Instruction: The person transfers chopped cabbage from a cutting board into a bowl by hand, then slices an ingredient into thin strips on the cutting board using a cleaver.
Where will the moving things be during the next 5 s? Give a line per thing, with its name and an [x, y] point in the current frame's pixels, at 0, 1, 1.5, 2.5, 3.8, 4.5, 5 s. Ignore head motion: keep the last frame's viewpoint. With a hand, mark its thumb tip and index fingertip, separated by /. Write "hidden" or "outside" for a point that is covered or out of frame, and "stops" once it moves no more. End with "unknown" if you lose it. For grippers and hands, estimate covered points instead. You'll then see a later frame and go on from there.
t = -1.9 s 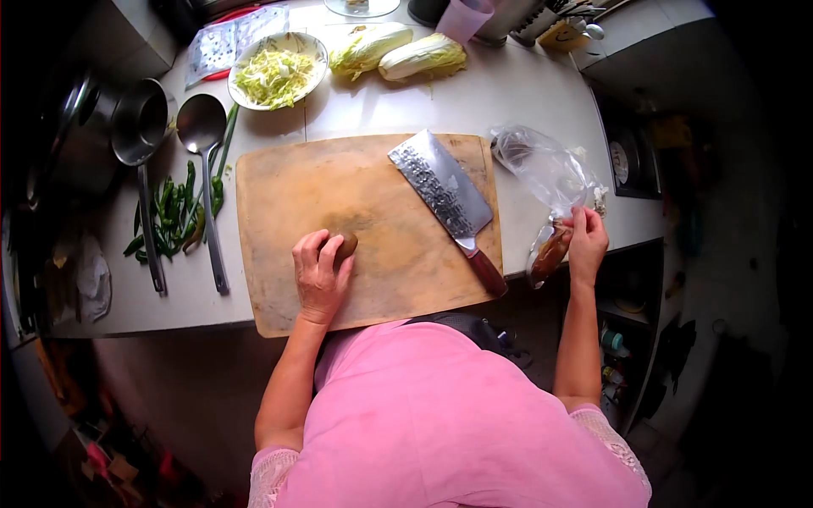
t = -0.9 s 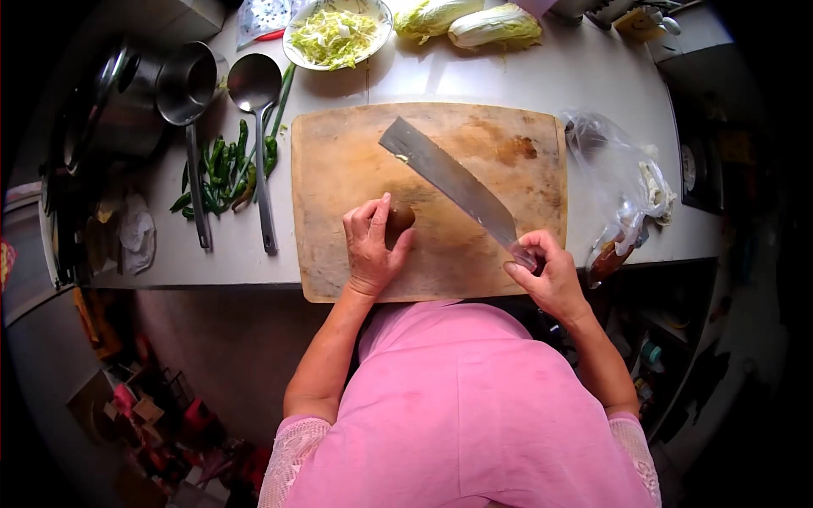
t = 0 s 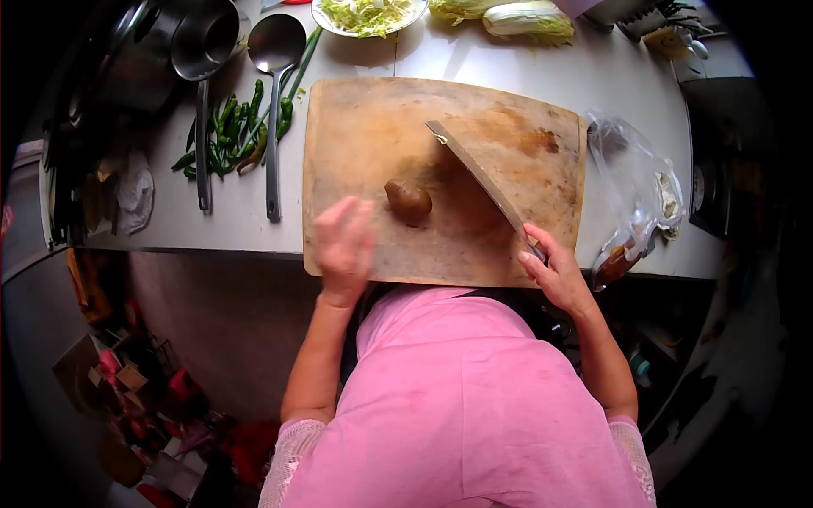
steel cleaver with dark red handle: [484, 185] [459, 194] [446, 224] [439, 219] [445, 219] [490, 150] [493, 156]
left hand: [372, 225]/[368, 206] [402, 203]/[392, 184] [303, 211]/[297, 212] [412, 214]/[412, 201] [409, 211]/[408, 196] [414, 210]/[408, 193] [416, 208]/[413, 192]
right hand: [520, 256]/[524, 229] [515, 255]/[511, 248] [514, 275]/[517, 245] [505, 273]/[505, 248] [509, 280]/[508, 244] [522, 205]/[536, 170] [654, 128]/[610, 102]

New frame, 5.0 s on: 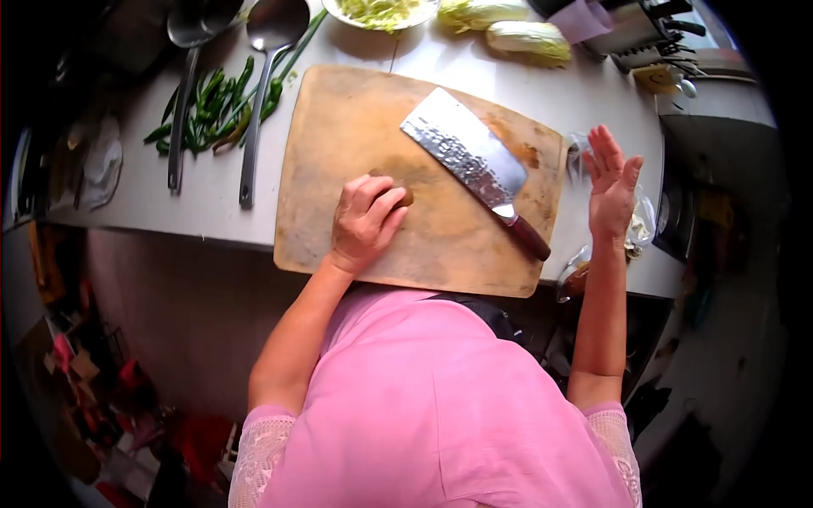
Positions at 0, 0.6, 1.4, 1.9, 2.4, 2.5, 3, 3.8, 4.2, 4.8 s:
steel cleaver with dark red handle: [474, 165] [474, 165] [474, 165] [474, 165] [474, 165] [474, 165] [474, 165] [477, 165] [473, 157] [420, 228]
left hand: [400, 208]/[401, 191] [262, 92]/[261, 45] [664, 178]/[659, 136] [693, 377]/[703, 345] [703, 204]/[696, 205] [701, 216]/[687, 219] [635, 105]/[640, 131] [279, 179]/[312, 143] [376, 229]/[385, 211] [390, 217]/[393, 199]
right hand: [641, 159]/[600, 129] [683, 183]/[640, 142] [676, 206]/[636, 155] [678, 338]/[668, 297] [710, 282]/[698, 255] [713, 281]/[700, 239] [666, 346]/[671, 305] [533, 252]/[542, 237] [516, 233]/[523, 216] [483, 282]/[485, 257]

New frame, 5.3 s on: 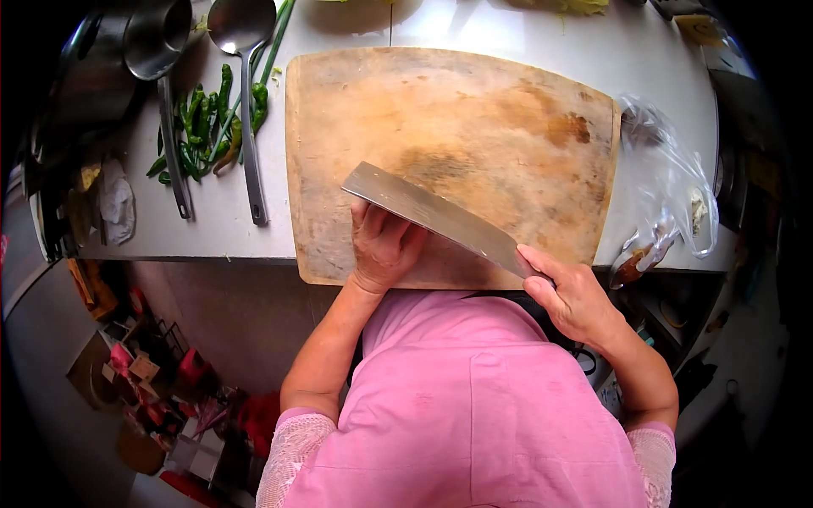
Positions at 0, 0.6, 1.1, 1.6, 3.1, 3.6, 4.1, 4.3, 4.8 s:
steel cleaver with dark red handle: [442, 220] [403, 191] [435, 224] [405, 194] [383, 180] [411, 217] [401, 206] [390, 197] [386, 188]
right hand: [525, 284]/[528, 262] [485, 245]/[491, 230] [521, 292]/[522, 259] [489, 253]/[497, 244] [466, 236]/[478, 226] [505, 279]/[507, 255] [493, 271]/[497, 240] [476, 256]/[484, 230] [475, 250]/[483, 238]

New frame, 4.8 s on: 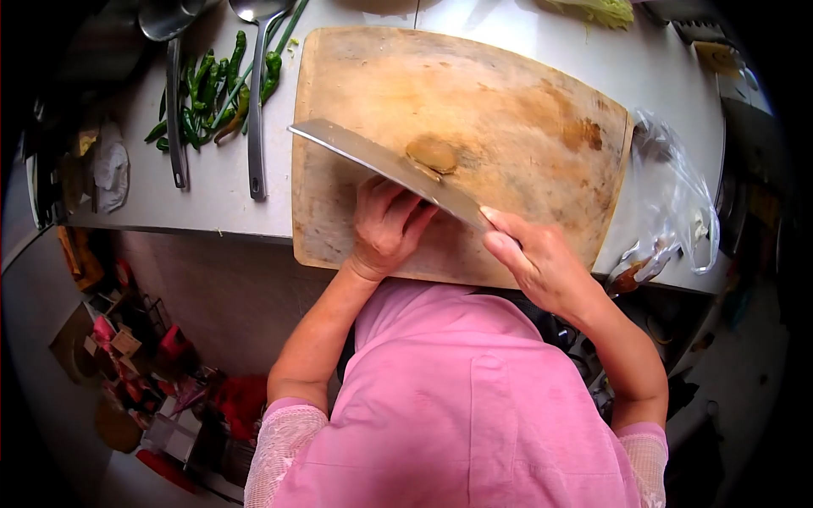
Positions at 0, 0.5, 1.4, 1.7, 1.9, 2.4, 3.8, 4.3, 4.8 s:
steel cleaver with dark red handle: [396, 171] [440, 215] [386, 162] [430, 210] [427, 206] [385, 168] [379, 166] [417, 207] [396, 186]
right hand: [487, 243]/[494, 232] [531, 296]/[532, 258] [474, 228]/[486, 223] [520, 287]/[519, 252] [517, 284]/[520, 250] [473, 239]/[481, 217] [464, 230]/[477, 220] [512, 283]/[512, 250] [490, 256]/[494, 227]

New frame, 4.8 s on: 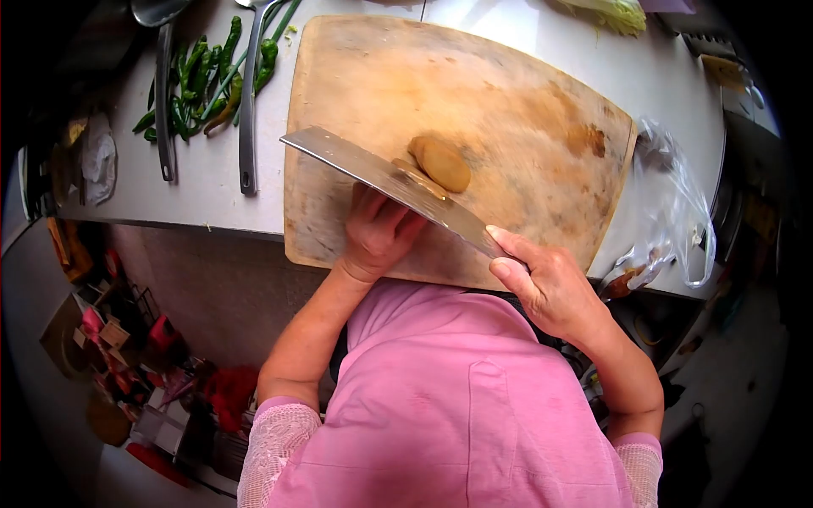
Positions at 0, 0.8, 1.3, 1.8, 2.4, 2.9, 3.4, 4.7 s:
steel cleaver with dark red handle: [396, 188] [394, 194] [396, 193] [366, 164] [379, 173] [430, 220] [405, 200] [429, 218]
left hand: [418, 210]/[417, 192] [415, 211]/[417, 196] [416, 214]/[419, 198] [421, 208]/[421, 193] [423, 207]/[420, 194] [415, 222]/[414, 202] [411, 220]/[411, 199] [406, 223]/[407, 200]
right hand: [493, 267]/[495, 234] [497, 275]/[499, 248] [495, 277]/[499, 243] [451, 238]/[471, 231] [450, 247]/[460, 198] [514, 305]/[515, 264] [499, 281]/[501, 243] [514, 301]/[518, 259]

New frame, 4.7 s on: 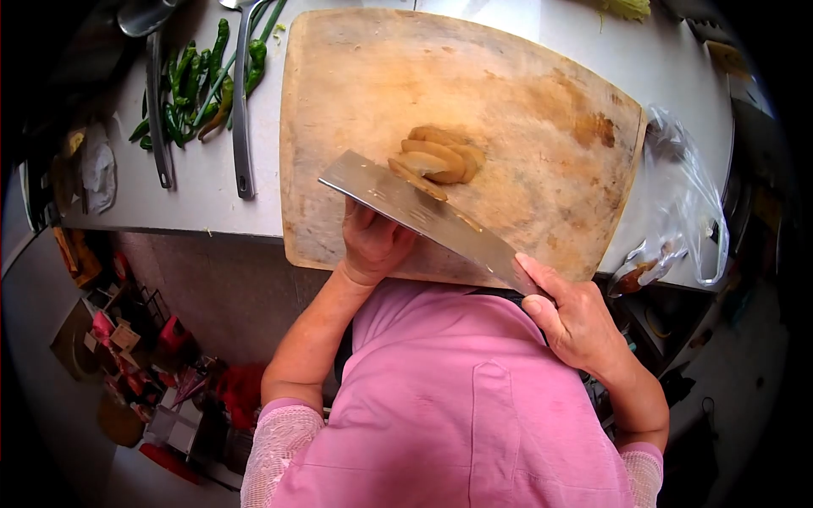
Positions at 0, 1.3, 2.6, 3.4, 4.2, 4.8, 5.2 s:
steel cleaver with dark red handle: [429, 217] [380, 192] [349, 158] [393, 204] [406, 209] [373, 178] [364, 165]
left hand: [408, 221]/[408, 198] [413, 208]/[413, 197] [419, 203]/[415, 191] [407, 213]/[408, 198] [408, 222]/[408, 201] [413, 205]/[412, 191] [416, 206]/[418, 195]
right hand: [520, 304]/[525, 258] [487, 266]/[499, 262] [440, 227]/[464, 224] [496, 294]/[495, 254] [509, 293]/[509, 247] [470, 254]/[481, 235] [454, 234]/[471, 235]

